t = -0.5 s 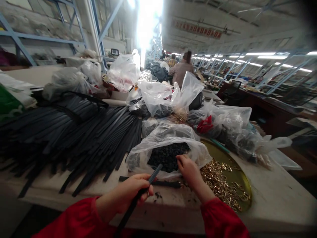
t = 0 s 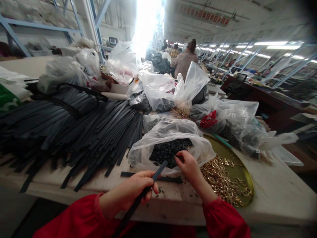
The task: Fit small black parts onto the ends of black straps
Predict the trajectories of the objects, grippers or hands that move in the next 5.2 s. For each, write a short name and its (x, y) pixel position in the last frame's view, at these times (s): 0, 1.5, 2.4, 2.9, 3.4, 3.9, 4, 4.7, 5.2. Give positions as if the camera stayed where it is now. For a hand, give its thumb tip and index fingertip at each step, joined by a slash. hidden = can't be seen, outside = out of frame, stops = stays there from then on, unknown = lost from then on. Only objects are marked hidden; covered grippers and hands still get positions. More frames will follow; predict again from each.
black strap: (144, 193) (168, 201) (166, 201) (166, 205) (163, 211) (166, 207) (167, 210) (186, 216) (179, 197)
small black loop: (175, 157) (185, 184) (182, 196) (176, 202) (172, 209) (170, 208) (171, 209) (181, 215) hidden
left hand: (157, 182)/(161, 180) (174, 203)/(173, 202) (167, 203)/(168, 208) (172, 206)/(168, 216) (168, 212)/(163, 220) (170, 211)/(169, 217) (172, 213)/(171, 218) (185, 219)/(182, 208) (178, 198)/(178, 205)
right hand: (176, 159)/(177, 158) (189, 187)/(187, 191) (186, 193)/(184, 194) (181, 200)/(180, 199) (177, 209)/(174, 203) (173, 209)/(170, 205) (174, 212)/(172, 207) (189, 217)/(186, 210) (213, 173)/(214, 173)

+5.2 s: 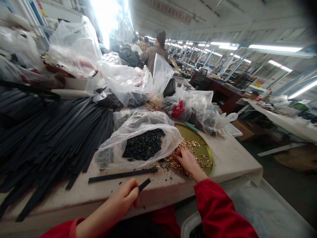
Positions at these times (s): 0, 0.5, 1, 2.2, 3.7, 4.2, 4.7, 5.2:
black strap: (141, 188) (125, 197) (120, 201) (130, 209) (131, 212) (127, 207) (128, 210) (126, 209)
gold metal clasp: hidden (131, 202) (127, 203) (132, 204) (126, 213) (126, 206) (126, 208) (128, 207)
left hand: (139, 189)/(140, 196) (131, 203)/(132, 205) (127, 204)/(126, 208) (132, 213)/(128, 218) (130, 217)/(121, 221) (129, 212)/(123, 219) (126, 212)/(121, 220) (126, 210)/(122, 217)
right hand: (177, 156)/(178, 157) (132, 200)/(135, 205) (128, 206)/(128, 209) (137, 203)/(135, 209) (129, 218)/(132, 214) (128, 211)/(129, 209) (130, 212)/(134, 211) (130, 211)/(133, 211)

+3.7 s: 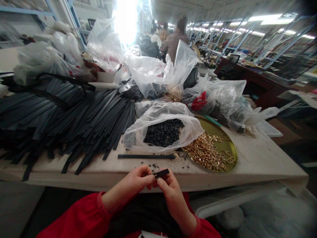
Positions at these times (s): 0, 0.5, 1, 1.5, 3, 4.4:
black strap: (158, 175) (155, 172) (155, 174) (153, 174) (149, 158) (153, 171)
left hand: (159, 176)/(151, 179) (157, 175)/(151, 179) (154, 175)/(150, 180) (154, 174)/(150, 178) (153, 158)/(153, 162) (154, 173)/(158, 169)
right hand: (158, 178)/(158, 177) (155, 174)/(156, 174) (157, 175)/(159, 177) (157, 176)/(158, 177) (162, 152)/(162, 152) (163, 168)/(161, 169)

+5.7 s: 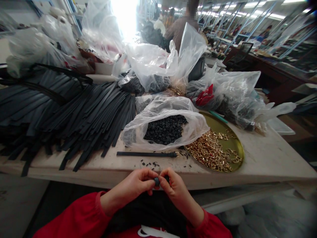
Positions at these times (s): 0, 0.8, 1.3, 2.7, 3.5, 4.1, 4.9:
black strap: (156, 180) (156, 199) (158, 188) (158, 187) (157, 185) (155, 186) (144, 158)
left hand: (160, 184)/(161, 183) (157, 210)/(152, 224) (159, 193)/(155, 204) (161, 194)/(157, 202) (157, 190)/(153, 198) (157, 186)/(156, 193) (105, 132)/(105, 133)
right hand: (160, 178)/(161, 181) (161, 203)/(157, 200) (163, 187)/(159, 184) (163, 185)/(159, 179) (165, 185)/(164, 185) (164, 188)/(163, 187) (162, 163)/(165, 155)

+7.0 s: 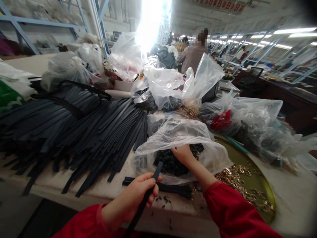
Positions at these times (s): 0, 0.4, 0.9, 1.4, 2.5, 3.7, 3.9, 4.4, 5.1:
black strap: (145, 198) (144, 227) (154, 228) (170, 187) (172, 225) outside (200, 234) (201, 229) (175, 236)
small black loop: hidden hidden (183, 165) (182, 179) (179, 223) outside (194, 235) hidden hidden
left hand: (157, 180)/(161, 180) (158, 210)/(164, 199) (168, 216)/(172, 210) (171, 191)/(173, 194) (173, 234)/outside outside/(187, 223) outside/(192, 216) (201, 234)/outside outside
right hand: (170, 144)/(171, 143) (174, 168)/(173, 163) (184, 170)/(181, 163) (182, 183)/(180, 178) (184, 225)/(177, 211) outside outside/(198, 231) (240, 191)/(239, 195) outside

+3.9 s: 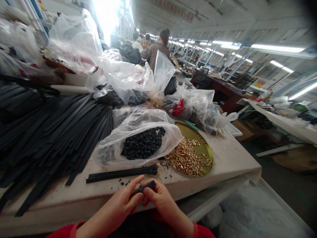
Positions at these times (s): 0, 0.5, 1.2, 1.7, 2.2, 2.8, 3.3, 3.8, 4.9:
black strap: (145, 188) (144, 183) (120, 194) (123, 184) (127, 194) (124, 202) (127, 198) (132, 203) (125, 170)
gold metal clasp: hidden hidden (129, 193) (130, 187) (130, 199) (136, 192) (129, 195) (127, 206) hidden
left hand: (143, 192)/(143, 180) (142, 185)/(139, 193) (129, 199)/(126, 198) (131, 189)/(130, 194) (129, 201)/(129, 203) (122, 207)/(124, 214) (127, 204)/(127, 210) (130, 208)/(126, 215) (127, 170)/(129, 174)
right hand: (147, 187)/(145, 187) (180, 153)/(181, 156) (127, 198)/(128, 197) (132, 185)/(132, 191) (129, 206)/(127, 201) (137, 194)/(139, 187) (131, 196)/(133, 193) (134, 199)/(135, 203) (149, 147)/(148, 147)

